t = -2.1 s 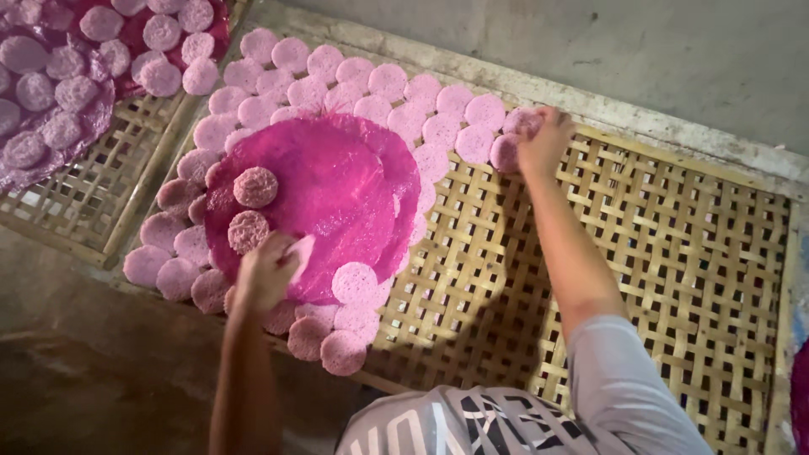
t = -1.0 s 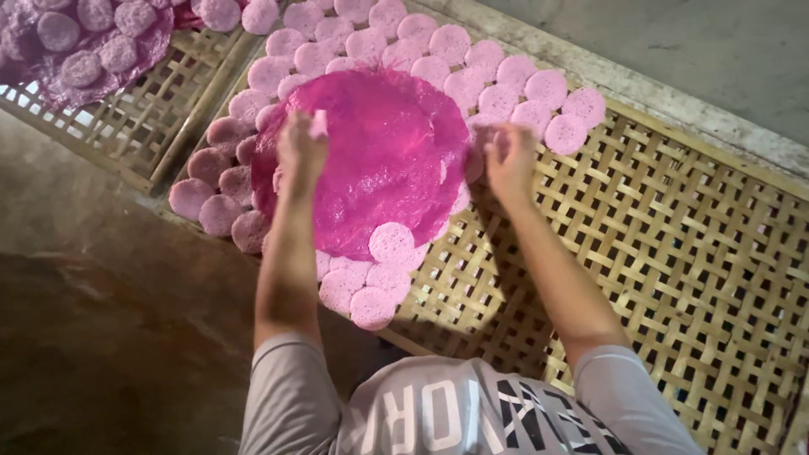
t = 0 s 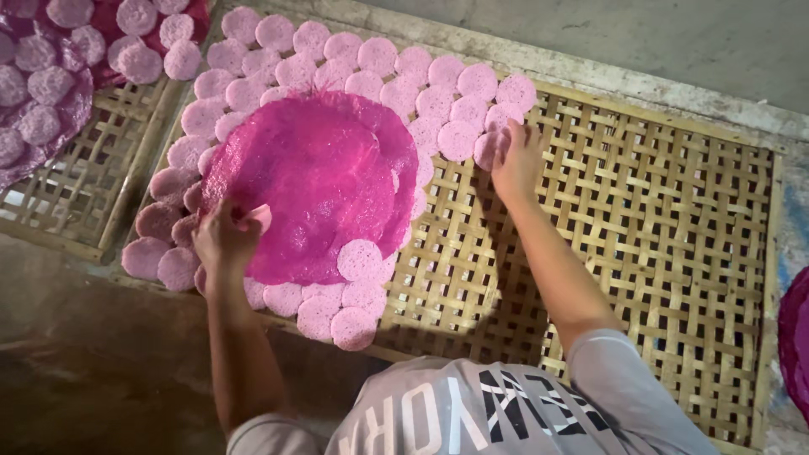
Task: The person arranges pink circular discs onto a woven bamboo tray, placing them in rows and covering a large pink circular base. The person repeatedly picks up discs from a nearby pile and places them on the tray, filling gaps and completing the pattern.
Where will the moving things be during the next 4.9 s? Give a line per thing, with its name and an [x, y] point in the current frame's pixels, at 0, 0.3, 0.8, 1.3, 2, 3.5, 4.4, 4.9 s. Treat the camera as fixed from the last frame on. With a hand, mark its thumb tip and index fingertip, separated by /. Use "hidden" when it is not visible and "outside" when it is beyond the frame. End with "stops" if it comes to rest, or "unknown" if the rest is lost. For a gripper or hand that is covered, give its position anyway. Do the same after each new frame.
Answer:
magenta round plastic sheet: [311, 187] [311, 187] [311, 187] [311, 187] [311, 187] outside [765, 357] [765, 357]
pink disc: [257, 220] [415, 208] [446, 171] stops
pink disc: [359, 260] [362, 259] [366, 256] [449, 213] [467, 183] [477, 186] stops
pink disc: hidden hidden hidden hidden hidden [352, 231] [435, 213] [442, 202]
left hand: [246, 216]/[246, 213] [403, 226]/[397, 206] [360, 252]/[351, 241] [442, 215]/[440, 196] [440, 184]/[429, 159] [354, 213]/[348, 188] [430, 216]/[424, 190] [362, 220]/[365, 206]
right hand: [499, 150]/[506, 127] [436, 191]/[416, 193] [450, 171]/[452, 150] [473, 198]/[452, 200] [481, 183]/[490, 163] outside [462, 194]/[441, 194] [446, 204]/[452, 181]

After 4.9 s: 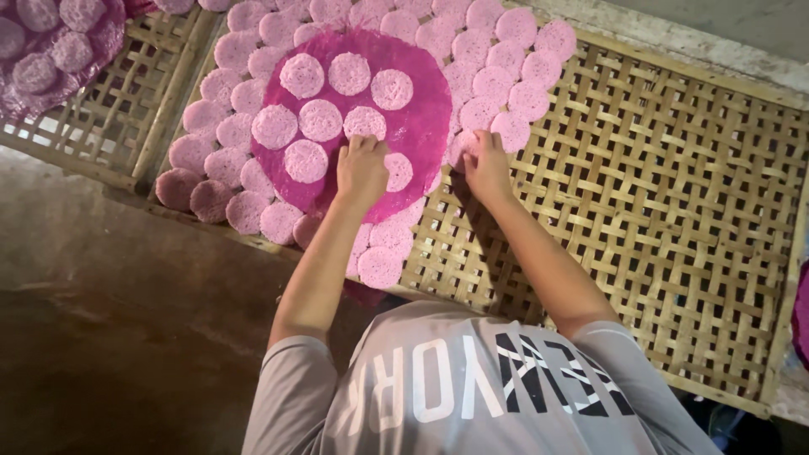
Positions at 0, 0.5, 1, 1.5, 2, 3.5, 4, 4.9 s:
pink disc: [394, 172] [449, 186] [457, 177] [458, 168] [460, 157] stops
pink disc: [364, 125] [364, 125] [371, 122] [455, 184] [442, 205] hidden [444, 185] [444, 185]
pink disc: [306, 161] [306, 161] [306, 161] [306, 161] [320, 152] [435, 231] [423, 222] [423, 222]
pink disc: [274, 126] [274, 126] [274, 126] [274, 126] [274, 126] [303, 117] [445, 228] [419, 247]
pink disc: [392, 88] [392, 88] [392, 88] [392, 88] [392, 88] [392, 88] [394, 76] [396, 63]
left hand: [381, 168]/[385, 153] [429, 163]/[430, 144] [359, 119]/[347, 95] [407, 170]/[404, 141] [310, 147]/[301, 131] [300, 124]/[295, 109] [423, 246]/[414, 193] [385, 71]/[381, 32]
right hand: [467, 155]/[475, 130] [467, 176]/[456, 175] [463, 176]/[466, 154] [461, 186]/[457, 174] [449, 211]/[456, 181] [435, 217]/[436, 199] [454, 225]/[448, 215] [465, 223]/[467, 205]

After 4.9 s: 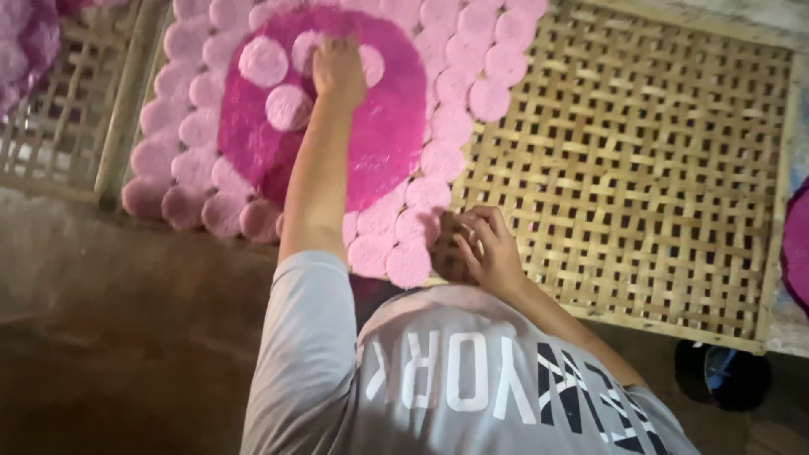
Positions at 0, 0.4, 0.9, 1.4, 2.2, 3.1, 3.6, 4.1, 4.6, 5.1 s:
pink disc: [367, 66] [440, 119] [482, 159] [479, 153] hidden [480, 130] stops
pink disc: [310, 52] [310, 52] [310, 52] [306, 70] [455, 122] [467, 181] [480, 160] stops
pink disc: [288, 107] [288, 107] [288, 107] [288, 107] [288, 107] [366, 128] [452, 204] [466, 207] [472, 190] [472, 190]
pink disc: [263, 61] [263, 61] [263, 61] [263, 61] [263, 61] [263, 61] [263, 61] [262, 66] [475, 202] [451, 238]
left hand: [356, 75]/[346, 33] [437, 147]/[438, 133] [397, 138]/[391, 118] [340, 85]/[330, 62] [425, 128]/[418, 105] [367, 153]/[365, 135] [285, 89]/[261, 71] [267, 74]/[249, 65] [443, 214]/[441, 173] [394, 185]/[386, 161]
right hand: [459, 237]/[458, 218] [483, 154]/[459, 155] [483, 153]/[487, 128] [491, 118]/[506, 107] [469, 111]/[452, 110] [471, 170]/[464, 163] [461, 210]/[463, 192] [475, 199]/[485, 179] [484, 198]/[475, 189] [452, 238]/[458, 212]

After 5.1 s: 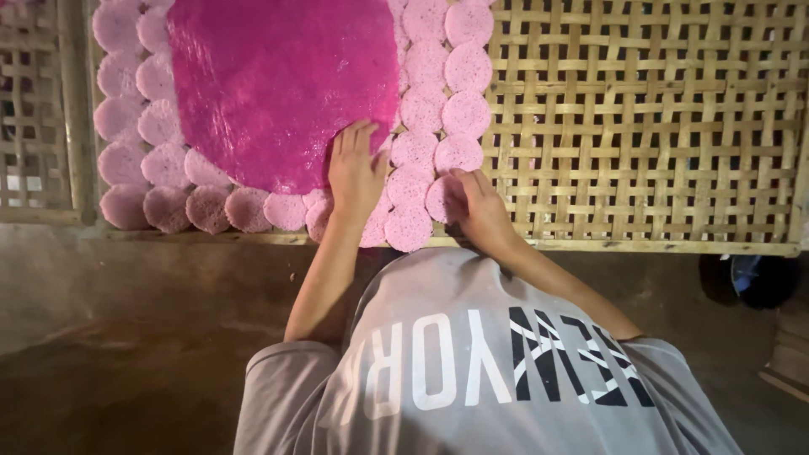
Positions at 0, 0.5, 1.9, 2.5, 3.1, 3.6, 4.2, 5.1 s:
magenta round plastic sheet: [283, 76] [297, 113] outside hidden hidden hidden hidden hidden
pink disc: outside outside outside outside [167, 19] outside outside outside
pink disc: hidden hidden hidden [24, 119] [24, 119] [24, 119] [57, 73] [105, 7]
pink disc: hidden hidden hidden [8, 33] [8, 33] [8, 33] [42, 18] outside
left hand: [384, 152]/[372, 128] [351, 144]/[347, 138] [491, 261]/[487, 240] [206, 371]/[186, 358] [74, 316]/[56, 297] outside outside outside
right hand: [449, 200]/[452, 171] [473, 190]/[477, 167] outside [400, 113]/[396, 99] [191, 1]/outside [55, 76]/[56, 56] [93, 9]/[114, 8] outside

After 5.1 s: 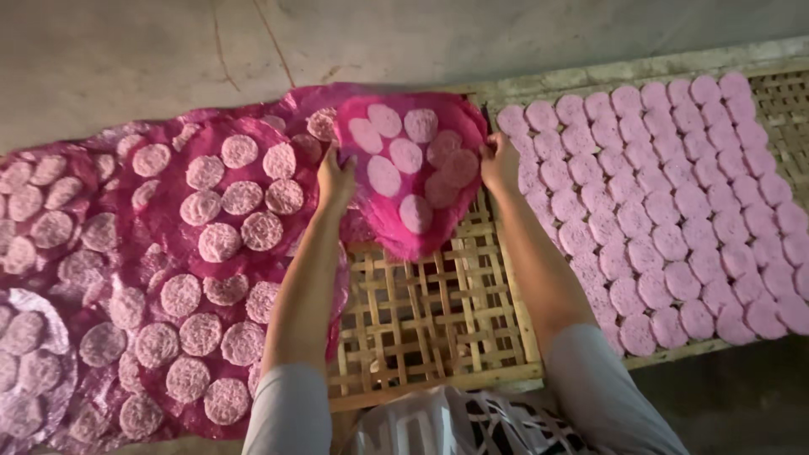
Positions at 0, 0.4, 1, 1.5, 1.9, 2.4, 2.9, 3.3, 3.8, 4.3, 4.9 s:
translucent magenta plastic sheet: [410, 171] [409, 274] [653, 357] [760, 351] outside stops
dark red plastic sheet with pink discs: [415, 158] [421, 261] [644, 339] [743, 349] outside stops
pink disc: [460, 167] [478, 279] outside outside outside outside outside hidden hidden hidden hidden
pink disc: [441, 190] [453, 285] [677, 366] [758, 366] [757, 368] [784, 353] [803, 357] outside outside outside outside
pink disc: [384, 120] [383, 211] [601, 273] [703, 270] [745, 258] [745, 258] [745, 258] [745, 258] [603, 265] [632, 271] outside
pink disc: [364, 135] [366, 216] [590, 281] [685, 300] [734, 285] stops
pink disc: [383, 176] [381, 263] [612, 340] [705, 352] [750, 332] stops
pink disc: [406, 155] [406, 250] [641, 328] [746, 325] [801, 312] stops
pink disc: [421, 124] [423, 219] [661, 293] [780, 296] outside outside outside outside outside outside hidden
left hand: [353, 158]/[335, 140] [350, 226]/[346, 206] [540, 271]/[533, 250] [625, 303]/[621, 276] [710, 363]/[692, 334] [714, 347]/[694, 327] [719, 353]/[711, 349] outside [577, 264]/[553, 254] [606, 261]/[589, 266] [685, 266]/[644, 252]
right hand: [481, 147]/[488, 140] [500, 227]/[505, 222] [731, 300]/[736, 300] [775, 342]/[786, 328] outside/[803, 341] outside outside outside [773, 141]/[773, 130] [793, 132]/outside outside

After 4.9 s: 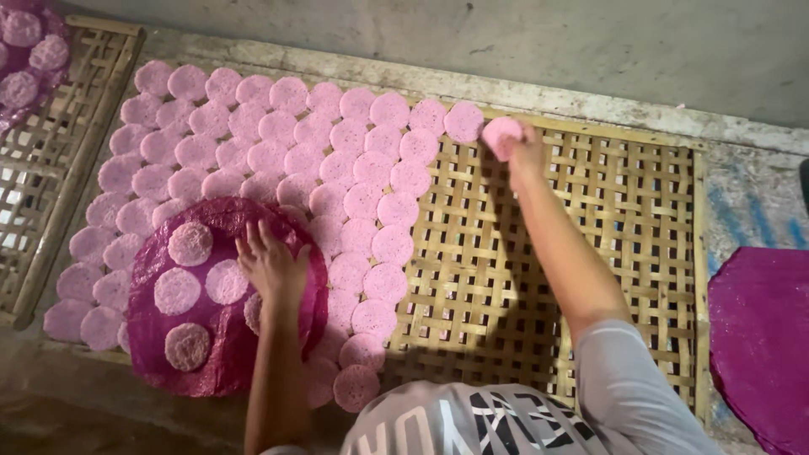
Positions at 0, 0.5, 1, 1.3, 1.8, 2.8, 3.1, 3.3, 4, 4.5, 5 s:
translucent magenta plastic sheet: [225, 297] [202, 292] [427, 244] stops
pink disc: [190, 244] [192, 240] [464, 204] [458, 204] [526, 151] [531, 127] stops
pink disc: [177, 291] [182, 286] [420, 204] [412, 205] [423, 210] [541, 153] [560, 132] [557, 133] stops
pink disc: [227, 281] [217, 276] [447, 246] [447, 252] [447, 252] [447, 252] [448, 248] [449, 248] [576, 161] [589, 138] [593, 134]
pink disc: hidden hidden [483, 277] [480, 279] [480, 279] [480, 279] [480, 279] [480, 279] [480, 279] [479, 277] [571, 252]
left hand: [306, 239]/[261, 216] [241, 254]/[239, 237] [486, 305]/[488, 255] [402, 221]/[385, 202] [423, 210]/[413, 193] [484, 215]/[478, 188] [439, 254]/[430, 231] [435, 253]/[428, 239] [478, 264]/[477, 237] [467, 279]/[465, 262] [485, 253]/[488, 247]
right hand: [496, 143]/[505, 124] [503, 126]/[515, 106] [523, 189]/[524, 176] [459, 215]/[456, 210] [532, 147]/[536, 140] [548, 155]/[548, 147] [563, 139]/[569, 126] [562, 137]/[574, 121] [580, 163]/[582, 151] [589, 148]/[609, 129] [580, 251]/[579, 233]

